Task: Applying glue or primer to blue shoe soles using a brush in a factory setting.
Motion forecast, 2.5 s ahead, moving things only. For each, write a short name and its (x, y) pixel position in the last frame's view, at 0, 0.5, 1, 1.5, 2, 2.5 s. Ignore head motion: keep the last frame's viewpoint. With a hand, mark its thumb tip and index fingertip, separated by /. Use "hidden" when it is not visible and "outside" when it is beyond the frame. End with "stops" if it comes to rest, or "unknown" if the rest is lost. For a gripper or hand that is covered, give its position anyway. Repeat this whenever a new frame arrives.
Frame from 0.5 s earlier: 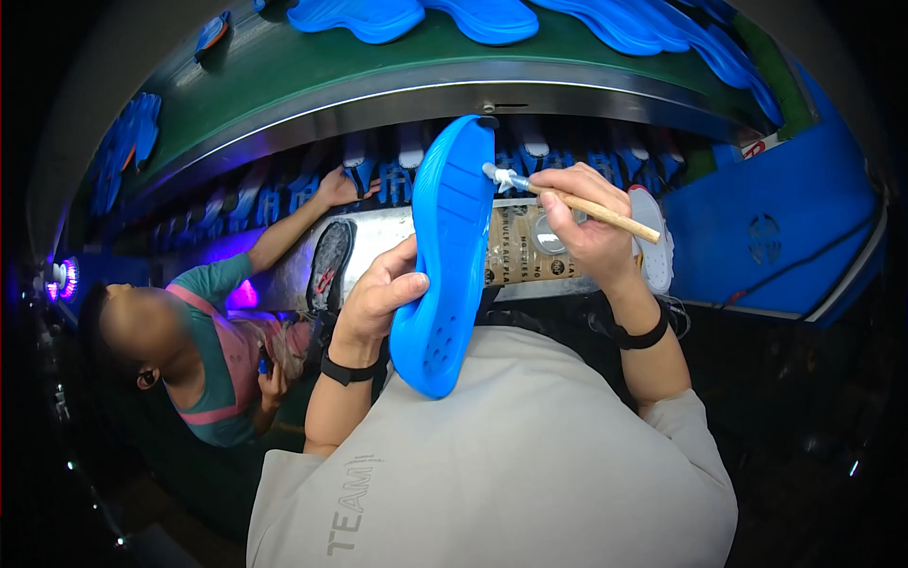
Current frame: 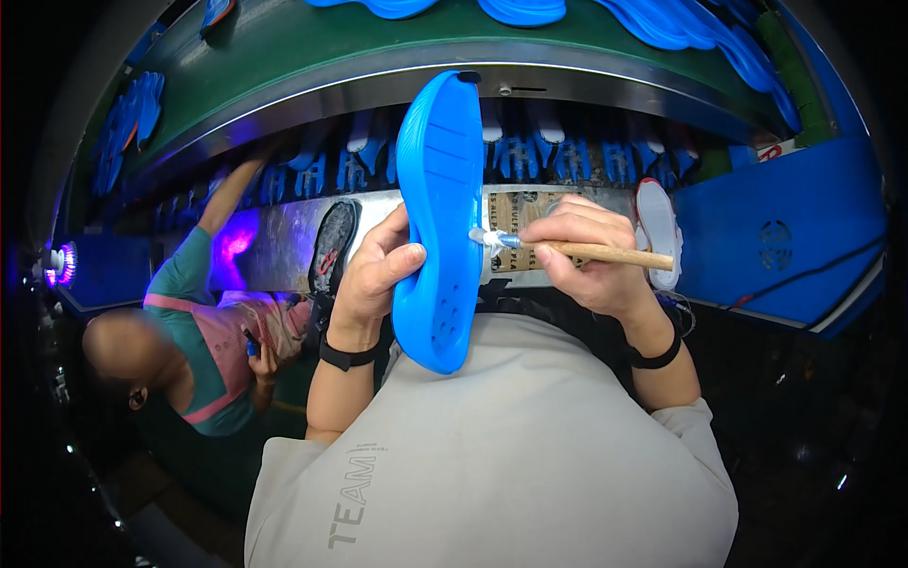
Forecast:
blue shoe sole: (437, 231) (420, 214) (253, 90) hidden hidden hidden
wooden-handled glue brush: (573, 250) (571, 280) (607, 247) (627, 247) (621, 235) (586, 217)
right hand: (542, 250)/(531, 239) (535, 282)/(523, 271) (596, 249)/(581, 231) (604, 240)/(597, 228) (593, 224)/(589, 218) (578, 216)/(579, 220)

